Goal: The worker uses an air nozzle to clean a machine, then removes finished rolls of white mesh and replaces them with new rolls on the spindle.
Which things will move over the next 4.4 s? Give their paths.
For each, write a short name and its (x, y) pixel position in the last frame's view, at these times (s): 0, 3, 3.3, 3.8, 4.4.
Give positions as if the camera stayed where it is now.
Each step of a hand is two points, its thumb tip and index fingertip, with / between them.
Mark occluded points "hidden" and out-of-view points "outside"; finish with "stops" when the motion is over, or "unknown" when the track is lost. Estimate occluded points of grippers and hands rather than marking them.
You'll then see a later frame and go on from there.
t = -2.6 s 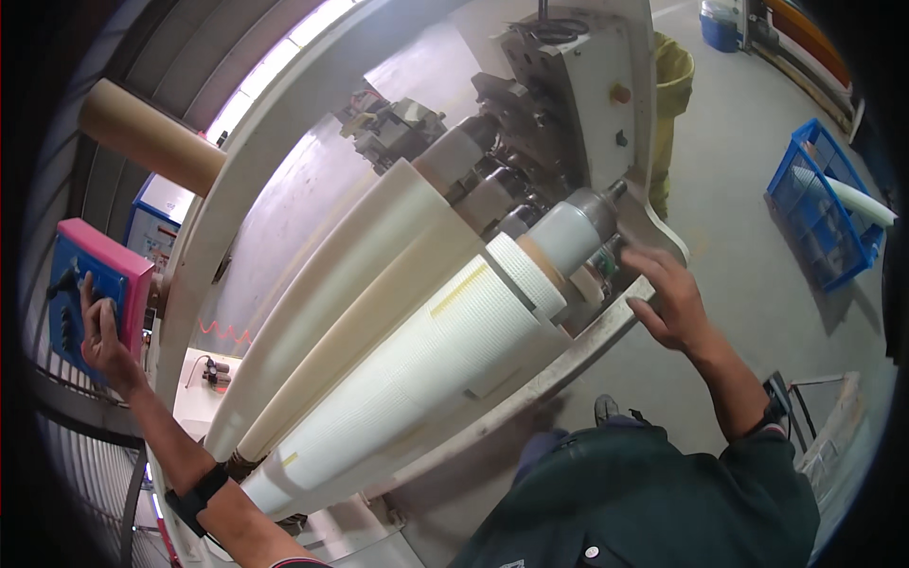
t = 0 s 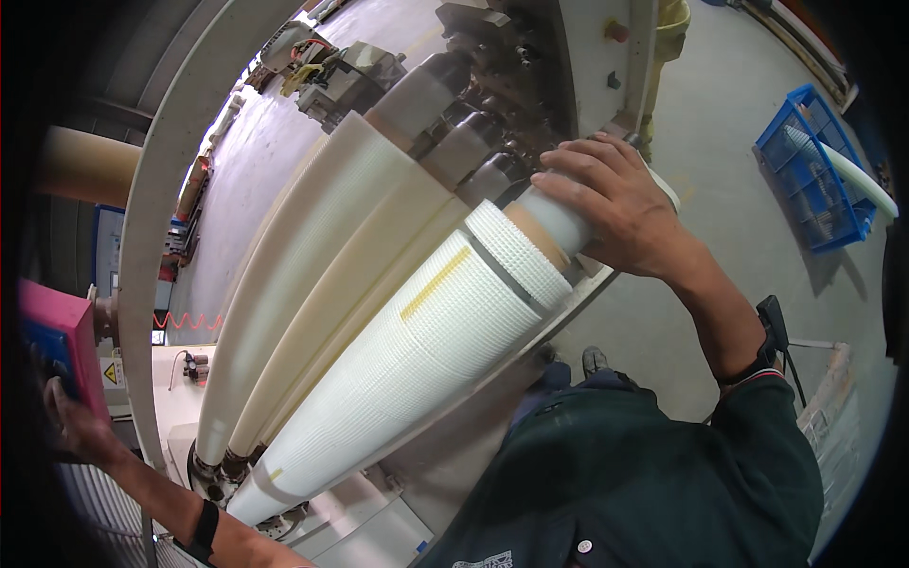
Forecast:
right hand: (587, 224)/(545, 182) (584, 225)/(543, 179) (581, 225)/(545, 180) (584, 228)/(542, 180) (609, 169)/(606, 91)

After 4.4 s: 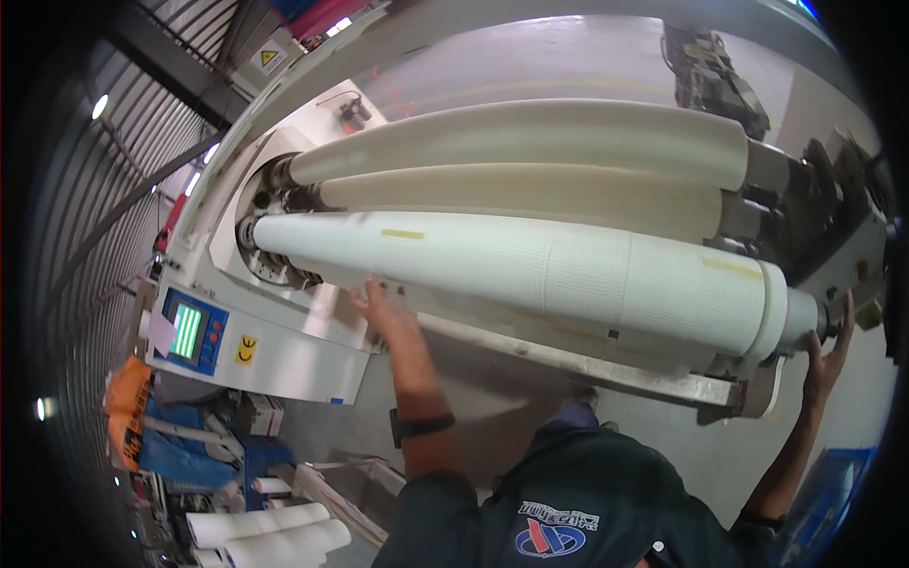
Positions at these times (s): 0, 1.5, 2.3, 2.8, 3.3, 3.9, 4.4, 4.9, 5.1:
long white mesh roll: (604, 281) (640, 302) (761, 312) (872, 367) (757, 431) (450, 525) (304, 548) outside outside
narrow white mesh tape ring: (771, 312) (820, 326) hidden hidden hidden (438, 530) (233, 529) outside outside
left hand: (367, 276)/(361, 277) (422, 282)/(433, 256) (639, 327)/(658, 290) (823, 364)/(829, 342) (576, 556)/(605, 513) outside outside outside outside
right hand: (815, 331)/(847, 295) (834, 352)/(830, 301) unknown

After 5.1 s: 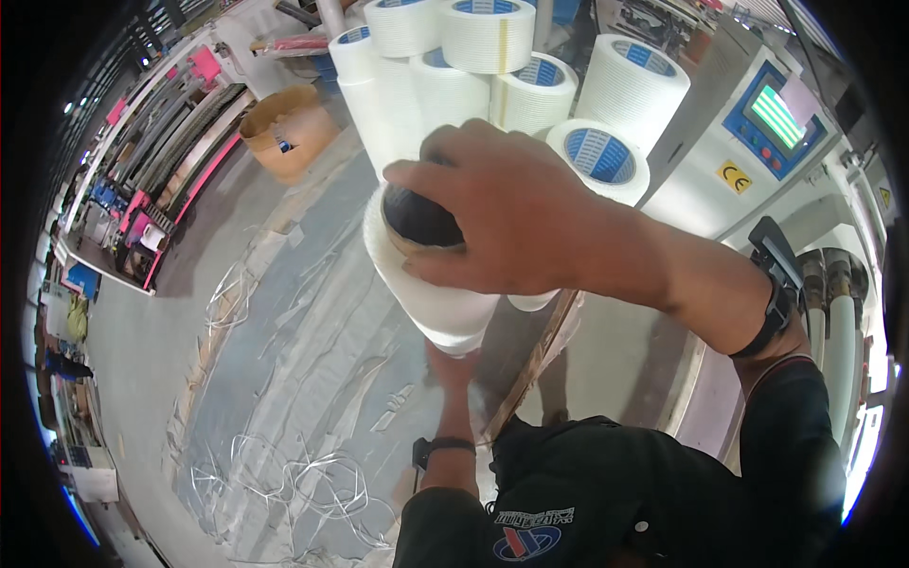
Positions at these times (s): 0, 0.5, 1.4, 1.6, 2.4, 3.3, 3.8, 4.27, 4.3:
long white mesh roll: (446, 308) (485, 214) (499, 197) stops
long white mesh roll: (599, 173) (599, 173) (580, 209) (594, 213) (612, 206) hidden hidden hidden hidden
narrow white mesh tape ring: (412, 234) (480, 115) (532, 103) (532, 103) (534, 104) (739, 371) (682, 546) outside outside
left hand: (474, 344)/(436, 329) (503, 279)/(480, 256) (527, 317)/(516, 293) (521, 326)/(510, 306) (486, 296)/(472, 274) (707, 379)/(709, 354) (693, 505)/(710, 491) (659, 531)/(666, 521) (663, 536)/(670, 526)
right hand: (427, 247)/(416, 173) (486, 125)/(491, 78) (617, 234)/(622, 198) (631, 236)/(631, 200) (566, 154)/(558, 114) (770, 379)/(752, 371) (674, 554)/(671, 553) outside outside

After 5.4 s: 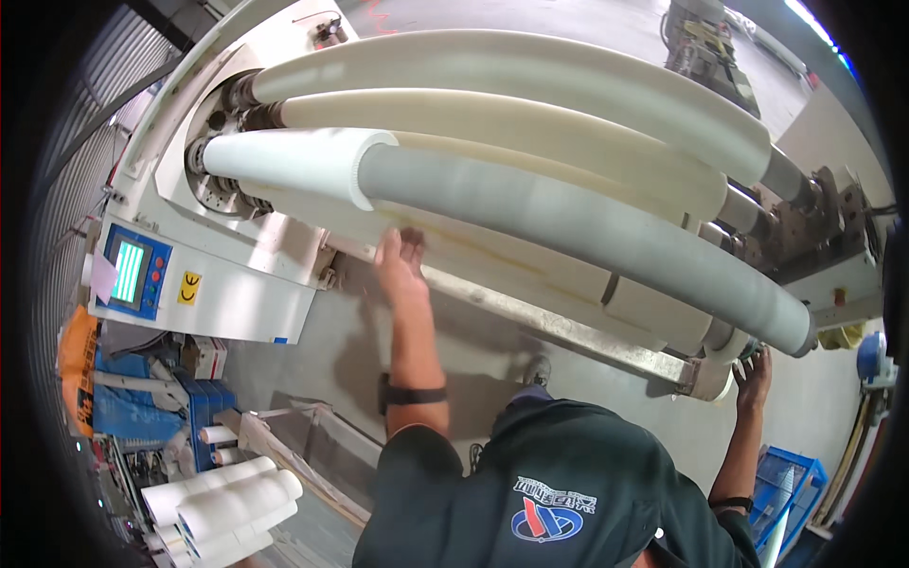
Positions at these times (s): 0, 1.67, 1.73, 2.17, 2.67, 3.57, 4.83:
long white mesh roll: (547, 277) (754, 350) (760, 354) (800, 399) (735, 447) (357, 487) (265, 555)
narrow white mesh tape ring: (730, 344) (800, 378) (809, 380) (852, 435) (824, 464) (389, 376) outside
left hand: (387, 227)/(394, 221) (640, 302)/(642, 281) (660, 311)/(667, 292) (753, 372)/(761, 366) (609, 461)/(633, 434) outside/(337, 548) (313, 540)/(314, 554)
right hand: (766, 351)/(762, 344) (814, 373)/(805, 358) (817, 378)/(808, 366) (847, 447)/(844, 436) (825, 447)/(827, 430) (402, 332)/(384, 325) outside

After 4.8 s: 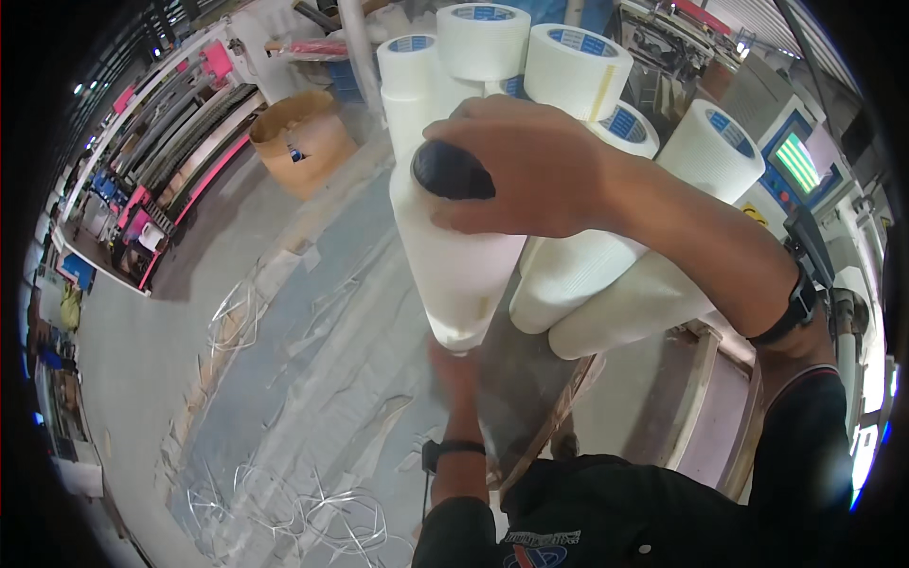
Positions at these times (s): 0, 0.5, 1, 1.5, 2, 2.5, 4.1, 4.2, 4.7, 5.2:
long white mesh roll: (457, 270) (495, 223) (465, 217) stops
narrow white mesh tape ring: (443, 185) (503, 106) (782, 331) (776, 511) outside outside hidden hidden hidden hidden
left hand: (466, 347)/(431, 338) (477, 317)/(451, 295) (529, 415)/(523, 404) (656, 458)/(660, 446) (662, 502)/(666, 497) (645, 514)/(644, 510) (717, 529)/(705, 522) (719, 518)/(706, 519) outside outside
right hand: (443, 211)/(455, 151) (497, 126)/(511, 80) (837, 331)/(774, 262) (783, 524)/(787, 497) outside unknown

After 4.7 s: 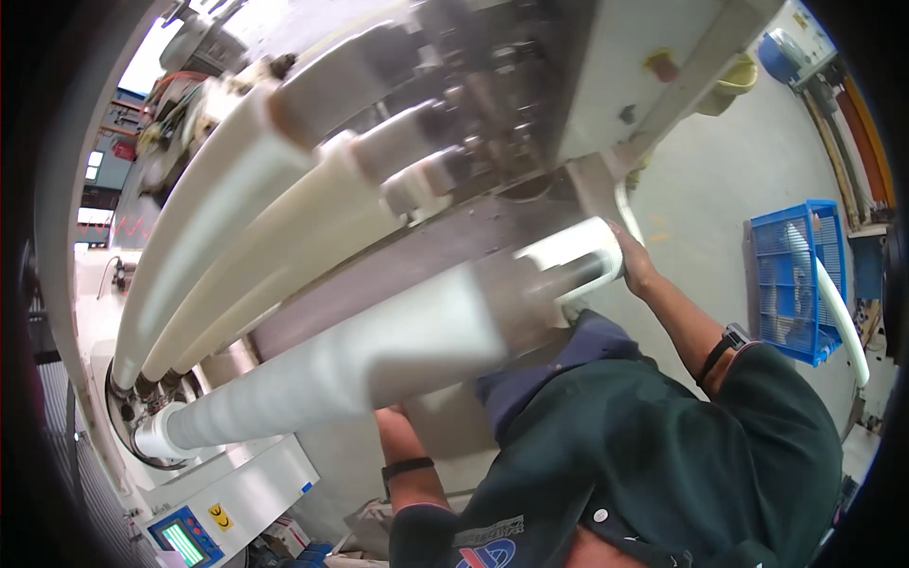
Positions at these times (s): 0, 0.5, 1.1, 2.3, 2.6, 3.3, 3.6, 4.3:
long white mesh roll: (547, 258) (625, 240) (596, 371) outside outside outside outside outside
narrow white mesh tape ring: (604, 248) (742, 189) (747, 362) outside outside outside outside outside
left hand: (345, 370)/(358, 344) (508, 302)/(525, 280) (469, 454)/(480, 421) outside outside outside outside outside
right hand: (615, 228)/(600, 224) (743, 185)/(732, 181) (763, 248)/(741, 240) outside outside outside outside outside

